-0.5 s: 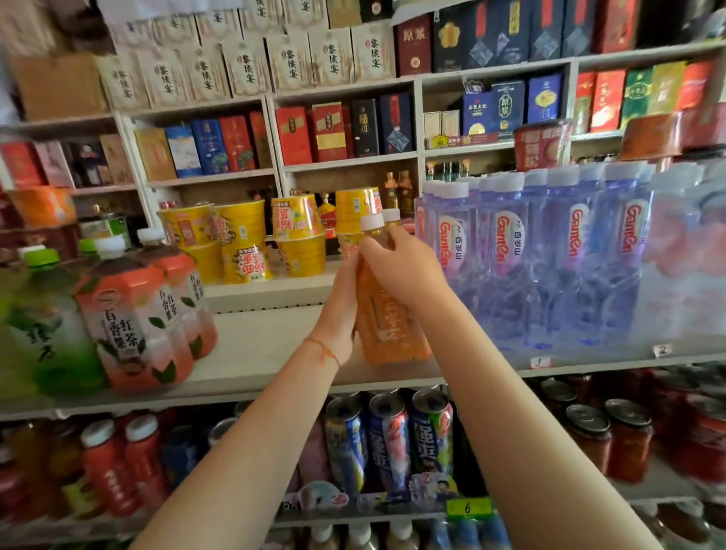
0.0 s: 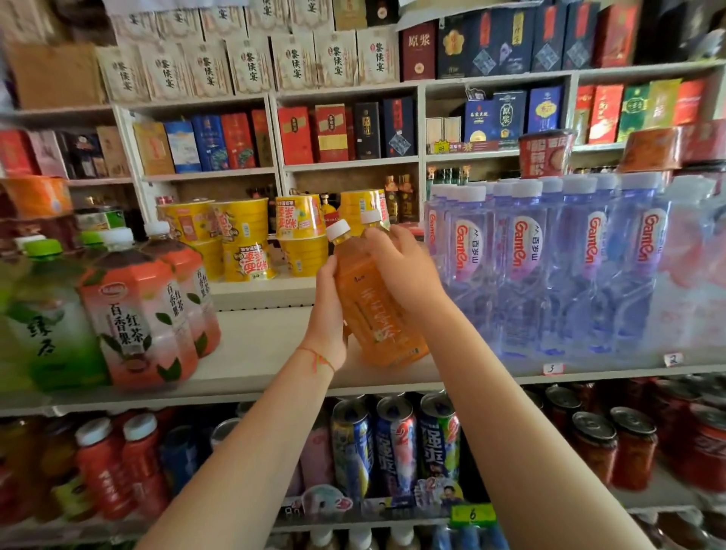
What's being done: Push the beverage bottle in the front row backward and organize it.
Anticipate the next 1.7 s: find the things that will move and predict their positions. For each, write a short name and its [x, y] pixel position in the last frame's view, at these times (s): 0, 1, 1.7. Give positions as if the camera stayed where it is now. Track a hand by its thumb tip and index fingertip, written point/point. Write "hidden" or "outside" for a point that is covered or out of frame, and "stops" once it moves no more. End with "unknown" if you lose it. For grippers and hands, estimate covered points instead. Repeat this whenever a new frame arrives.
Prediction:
pair of orange tea bottles with white caps: [378, 301] [272, 310] [219, 314]
left hand: [333, 256]/[371, 267] [239, 265]/[242, 255] [215, 292]/[203, 256]
right hand: [362, 224]/[380, 222] [304, 272]/[279, 287] [250, 270]/[239, 278]

